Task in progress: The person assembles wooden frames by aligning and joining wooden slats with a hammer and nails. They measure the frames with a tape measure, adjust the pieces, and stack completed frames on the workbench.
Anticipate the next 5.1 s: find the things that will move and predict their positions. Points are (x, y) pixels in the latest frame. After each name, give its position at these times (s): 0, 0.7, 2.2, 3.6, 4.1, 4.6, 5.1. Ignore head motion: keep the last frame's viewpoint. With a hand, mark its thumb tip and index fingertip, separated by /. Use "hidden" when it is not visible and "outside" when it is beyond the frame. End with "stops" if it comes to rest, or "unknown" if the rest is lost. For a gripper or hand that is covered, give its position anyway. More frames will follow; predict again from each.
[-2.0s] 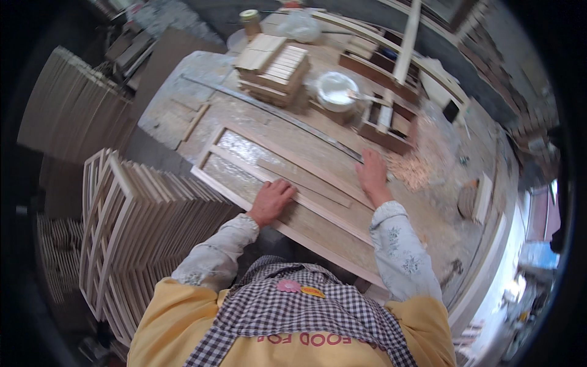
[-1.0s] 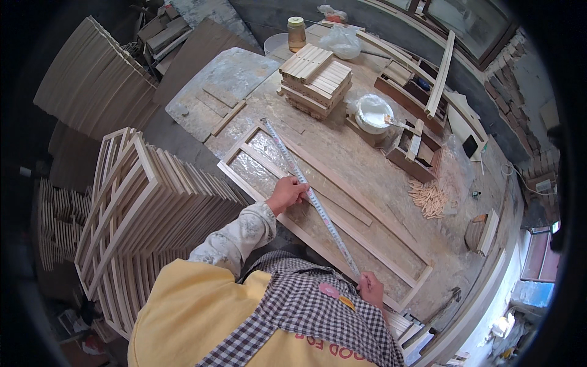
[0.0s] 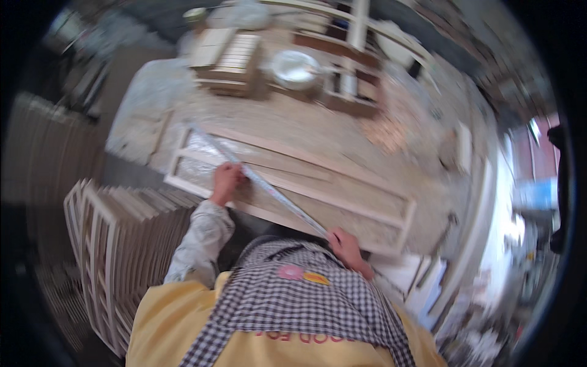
long wooden frame with three rails: (284, 184) (284, 184) (284, 184) (284, 184) (284, 184) (284, 190) (284, 158)
long metal measuring strip: (261, 183) (282, 203) (283, 208) (300, 192) (292, 164) (306, 130) (306, 130)
left hand: (240, 161)/(240, 171) (227, 154)/(224, 165) (200, 188)/(204, 187) (198, 194)/(201, 197) (223, 187)/(222, 186) (309, 169)/(312, 158) (324, 169)/(329, 153)
right hand: (328, 235)/(328, 236) (387, 263)/(395, 258) (424, 240)/(428, 238) (414, 196)/(412, 193) (413, 185)/(411, 183) (382, 194)/(387, 182) (418, 209)/(427, 197)

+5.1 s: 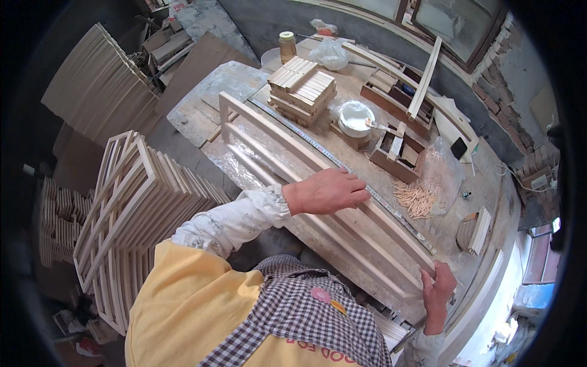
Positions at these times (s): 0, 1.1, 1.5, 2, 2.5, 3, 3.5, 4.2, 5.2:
long wooden frame with three rails: (321, 193) (328, 184) (330, 186) (326, 185) (325, 185) (325, 184) (311, 197) (307, 215) (314, 224)
long metal measuring strip: (347, 169) (347, 169) (347, 169) (347, 169) (347, 169) (347, 169) (347, 169) (344, 172) (303, 214)
claw hammer: hidden (429, 318) (433, 323) (437, 299) (445, 300) (437, 308) (435, 312) (432, 317) (432, 317)
left hand: (353, 209)/(362, 197) (373, 215)/(387, 203) (410, 250)/(413, 239) (411, 246)/(412, 236) (411, 245)/(413, 235) (406, 239)/(407, 228) (301, 190)/(305, 183) (309, 260)/(313, 247) (284, 181)/(281, 188)
right hand: (421, 273)/(432, 264) (417, 319)/(421, 328) (428, 319)/(429, 317) (431, 303)/(443, 295) (434, 303)/(448, 293) (430, 305)/(437, 306) (438, 275)/(449, 271) (391, 215)/(395, 213) (357, 303)/(356, 304)

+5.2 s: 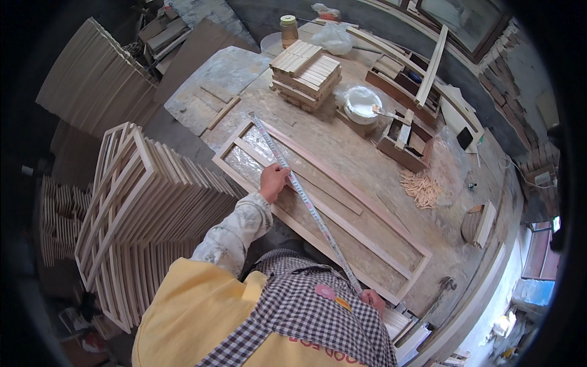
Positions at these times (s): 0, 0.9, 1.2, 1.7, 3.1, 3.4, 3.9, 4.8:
long metal measuring strip: (307, 202) (319, 222) (318, 223) (316, 222) (323, 232) (325, 220) (322, 216) (320, 215)
left hand: (289, 168)/(285, 175) (273, 155)/(267, 159) (274, 154)/(267, 158) (273, 154)/(266, 158) (242, 180)/(242, 184) (235, 174)/(238, 180) (235, 176)/(237, 183) (245, 178)/(245, 184)
right hand: (363, 293)/(362, 294) (390, 306)/(394, 304) (389, 306)/(390, 305) (389, 307)/(390, 304) (432, 286)/(434, 283) (433, 262)/(434, 256) (429, 255)/(428, 252) (429, 257)/(429, 261)

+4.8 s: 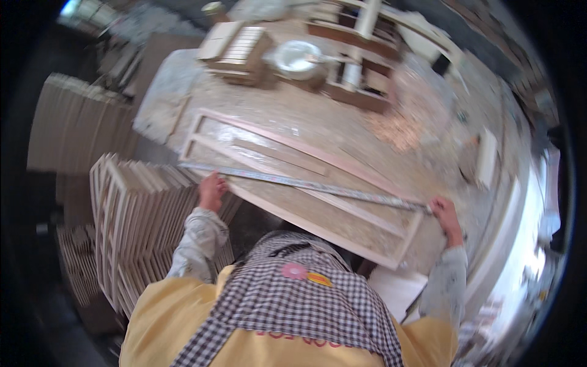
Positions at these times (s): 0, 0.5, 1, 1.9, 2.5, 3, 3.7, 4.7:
long wooden frame with three rails: (298, 186) (298, 186) (298, 186) (303, 180) (301, 183) (291, 49) (258, 152) (281, 178)
long metal measuring strip: (303, 183) (298, 165) (290, 109) (288, 103) stops
left hand: (213, 171)/(215, 176) (214, 172)/(214, 174) (192, 174)/(187, 160) (203, 131)/(204, 118) (293, 194)/(300, 181) (256, 77)/(250, 67) (212, 116)/(216, 116) (269, 161)/(264, 162)
right hand: (429, 205)/(431, 209) (437, 198)/(437, 195) (402, 160)/(402, 157) (406, 214)/(413, 203) (405, 247)/(413, 243) (433, 251)/(435, 246) (391, 210)/(388, 199) (401, 217)/(411, 212)

